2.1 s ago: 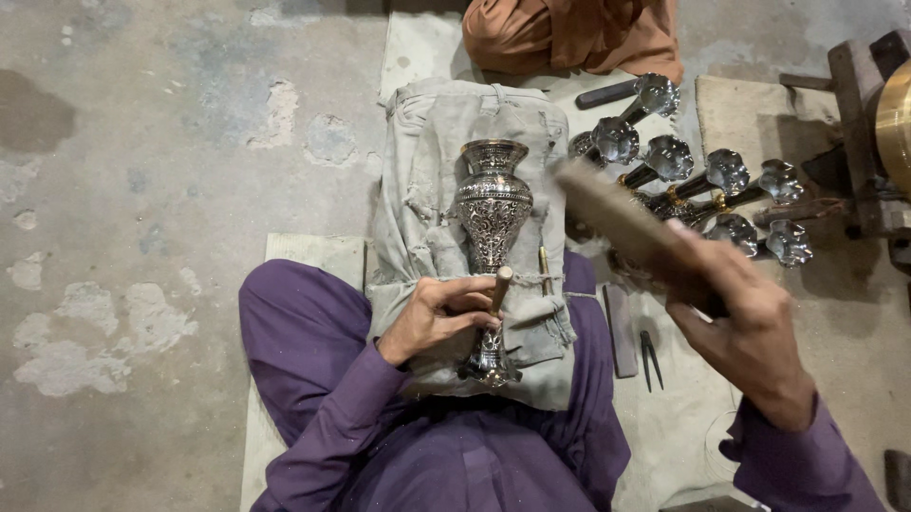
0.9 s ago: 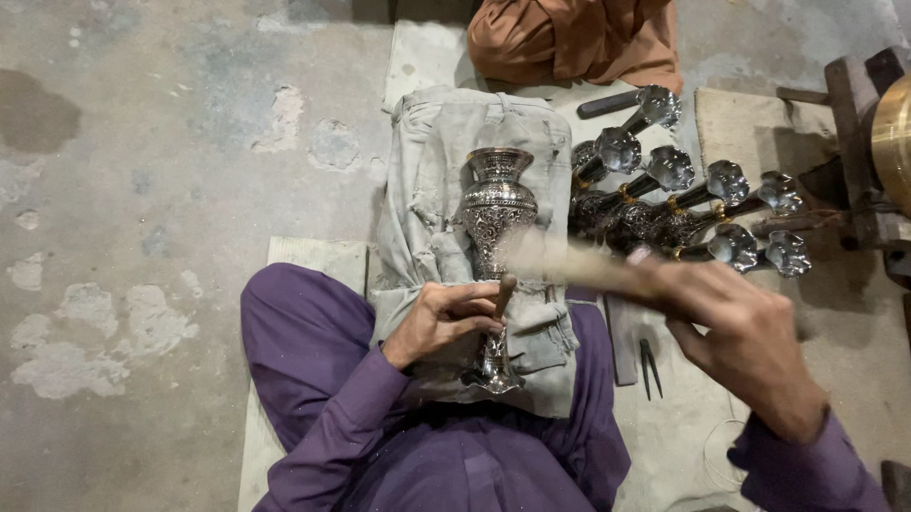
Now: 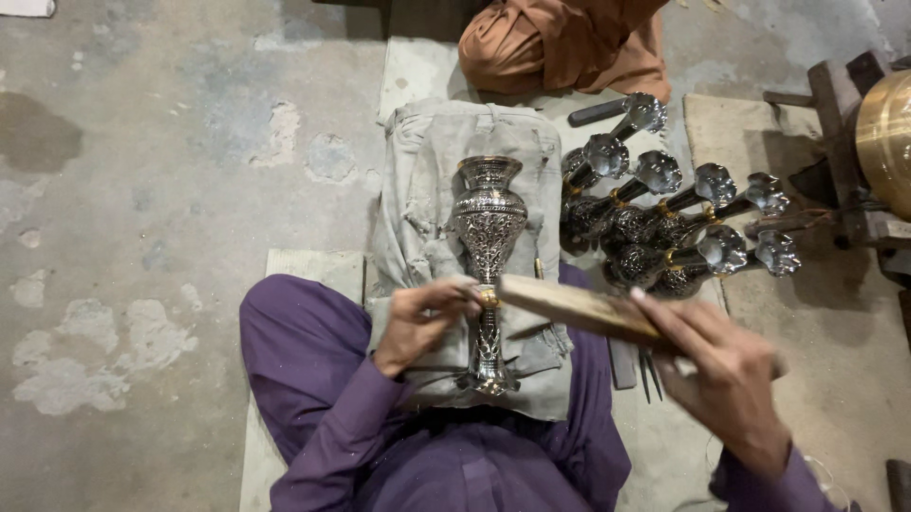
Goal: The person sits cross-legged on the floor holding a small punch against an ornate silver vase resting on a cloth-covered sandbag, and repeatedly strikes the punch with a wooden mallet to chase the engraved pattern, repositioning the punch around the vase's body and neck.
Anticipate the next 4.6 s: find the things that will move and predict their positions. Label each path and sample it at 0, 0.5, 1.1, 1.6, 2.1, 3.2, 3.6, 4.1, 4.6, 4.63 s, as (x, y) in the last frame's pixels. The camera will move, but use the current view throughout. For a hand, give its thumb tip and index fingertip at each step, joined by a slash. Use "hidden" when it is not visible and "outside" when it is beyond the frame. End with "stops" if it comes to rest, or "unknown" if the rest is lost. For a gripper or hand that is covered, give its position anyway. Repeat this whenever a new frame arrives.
flat wooden mallet: (619, 319) (519, 430) hidden hidden hidden (597, 246) (567, 251) (587, 265) (614, 262) (598, 278)
small chasing punch: (467, 292) (326, 300) (342, 302) (380, 292) (468, 299) (466, 304) stops
left hand: (464, 308)/(473, 287) (351, 320)/(330, 287) (365, 326)/(347, 292) (394, 325)/(381, 287) (461, 336)/(459, 286) (467, 339)/(461, 293) stops
right hand: (652, 341)/(640, 304) (539, 446)/(530, 422) (504, 376)/(505, 367) (505, 418)/(514, 416) (502, 440)/(511, 434) (627, 309)/(633, 255) (608, 298)/(578, 235) (617, 300)/(596, 238) (623, 303)/(605, 238) (625, 308)/(598, 248)

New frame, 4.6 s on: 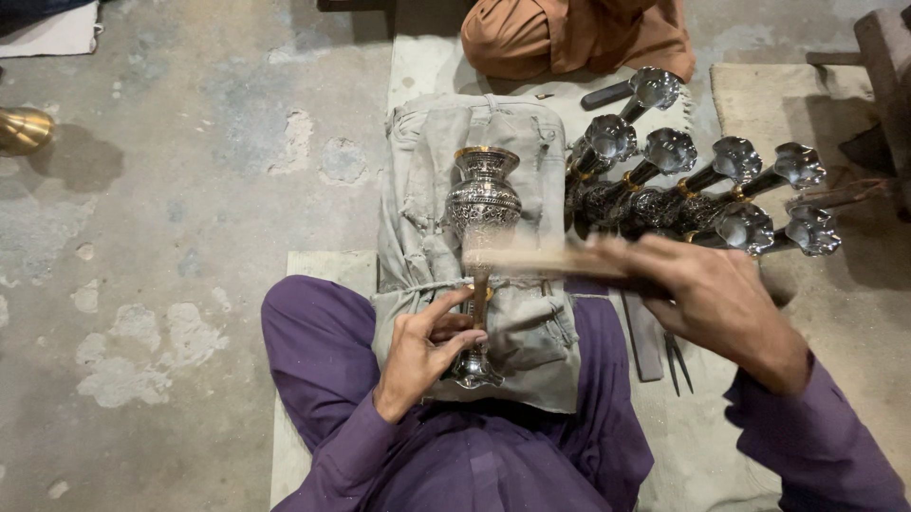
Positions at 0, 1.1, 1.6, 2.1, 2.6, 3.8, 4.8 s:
flat wooden mallet: (605, 266) (610, 264) (613, 281) (613, 230) (614, 242) (616, 288) (624, 290)
right hand: (636, 296)/(603, 234) (636, 293)/(612, 240) (637, 310)/(606, 256) (642, 293)/(624, 234) (639, 297)/(621, 242) (640, 306)/(625, 272) (649, 315)/(625, 265)

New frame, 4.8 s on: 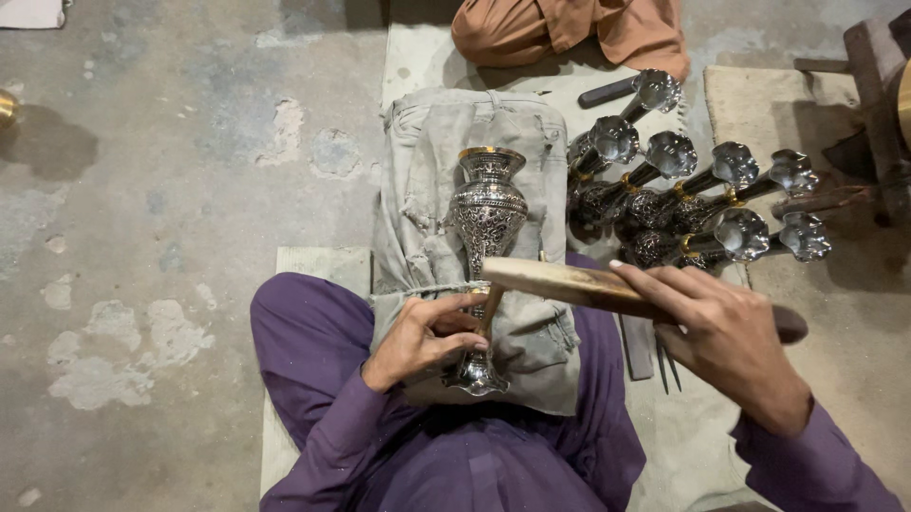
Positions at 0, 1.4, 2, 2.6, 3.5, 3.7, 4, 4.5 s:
flat wooden mallet: (623, 293) (630, 281) (623, 288) (622, 288) (589, 311) (515, 362) (462, 393) (583, 354)
small chasing punch: (490, 310) (488, 312) (490, 315) (488, 317) (404, 284) (404, 295) (425, 295) (443, 280)
left hand: (479, 343)/(485, 293) (477, 343)/(487, 296) (479, 345)/(487, 300) (480, 347)/(489, 301) (426, 308)/(414, 271) (432, 318)/(407, 279) (456, 315)/(426, 283) (455, 316)/(444, 271)
right hand: (647, 318)/(626, 268) (640, 308)/(628, 252) (649, 309)/(632, 256) (649, 306)/(624, 261) (599, 347)/(601, 315) (517, 402)/(528, 368) (506, 396)/(500, 365) (551, 381)/(557, 358)

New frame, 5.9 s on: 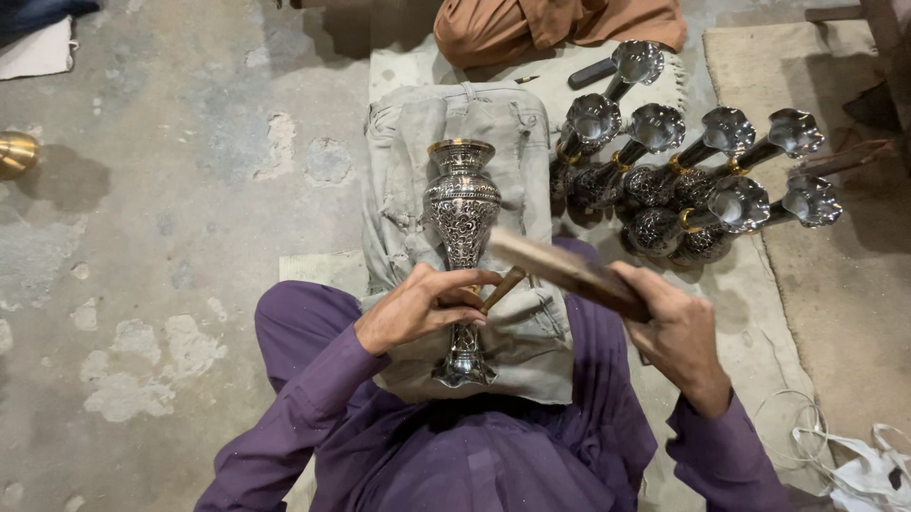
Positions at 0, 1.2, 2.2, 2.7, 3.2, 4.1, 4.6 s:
flat wooden mallet: (581, 279) (663, 242) (655, 298) (601, 240) (608, 262) (634, 252) (649, 254)
right hand: (621, 301)/(616, 265) (641, 307)/(645, 269) (551, 345)/(567, 331) (597, 314)/(613, 277) (621, 295)/(625, 262) (637, 302)/(636, 274) (635, 305)/(635, 272)

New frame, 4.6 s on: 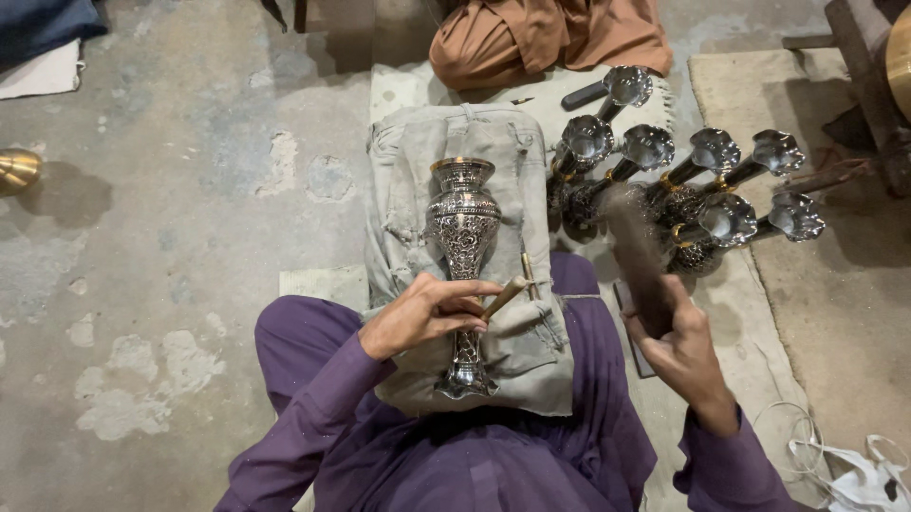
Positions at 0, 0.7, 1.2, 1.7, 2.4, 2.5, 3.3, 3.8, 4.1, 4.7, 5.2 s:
flat wooden mallet: (643, 267) (614, 290) (612, 295) (610, 296) (649, 264) (613, 299) (628, 288) (648, 279) (631, 259) (598, 277) (608, 276)
small chasing punch: (503, 299) (503, 296) (503, 297) (502, 299) (503, 297) (501, 298) (481, 285) (496, 296) stops
right hand: (631, 317)/(631, 285) (642, 315)/(635, 281) (639, 305)/(632, 284) (645, 310)/(636, 286) (649, 313)/(641, 288) (654, 318)/(639, 288) (632, 328)/(632, 298) (576, 337)/(584, 311) (621, 311)/(635, 270) (625, 311)/(631, 261) (623, 308)/(622, 265)

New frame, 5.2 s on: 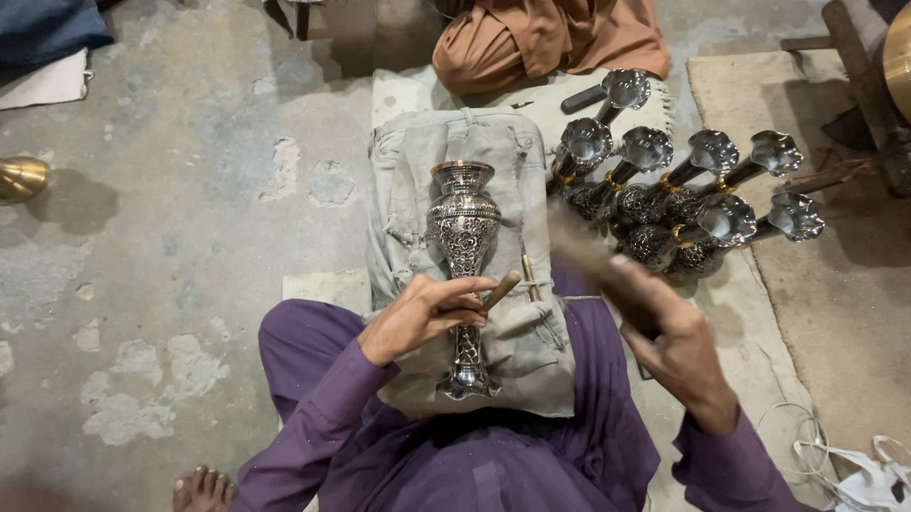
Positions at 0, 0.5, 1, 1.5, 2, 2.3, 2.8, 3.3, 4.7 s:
flat wooden mallet: (609, 277) (624, 273) (631, 277) (617, 300) (607, 305) (583, 336) (490, 383) (608, 324) (595, 301)
small chasing punch: (498, 293) (498, 294) (497, 293) (497, 295) (493, 297) (386, 305) (423, 311) (433, 292) (503, 310)
left hand: (479, 323)/(499, 278) (478, 323)/(497, 279) (478, 323)/(497, 279) (477, 325)/(497, 280) (470, 320)/(489, 281) (411, 317)/(390, 287) (457, 328)/(424, 297) (446, 323)/(432, 282) (488, 344)/(500, 297)
right hand: (625, 309)/(622, 266) (640, 315)/(640, 267) (641, 317)/(637, 266) (642, 313)/(634, 271) (635, 324)/(628, 284) (552, 393)/(561, 354) (510, 394)/(520, 365) (552, 370)/(563, 344) (624, 320)/(620, 279)

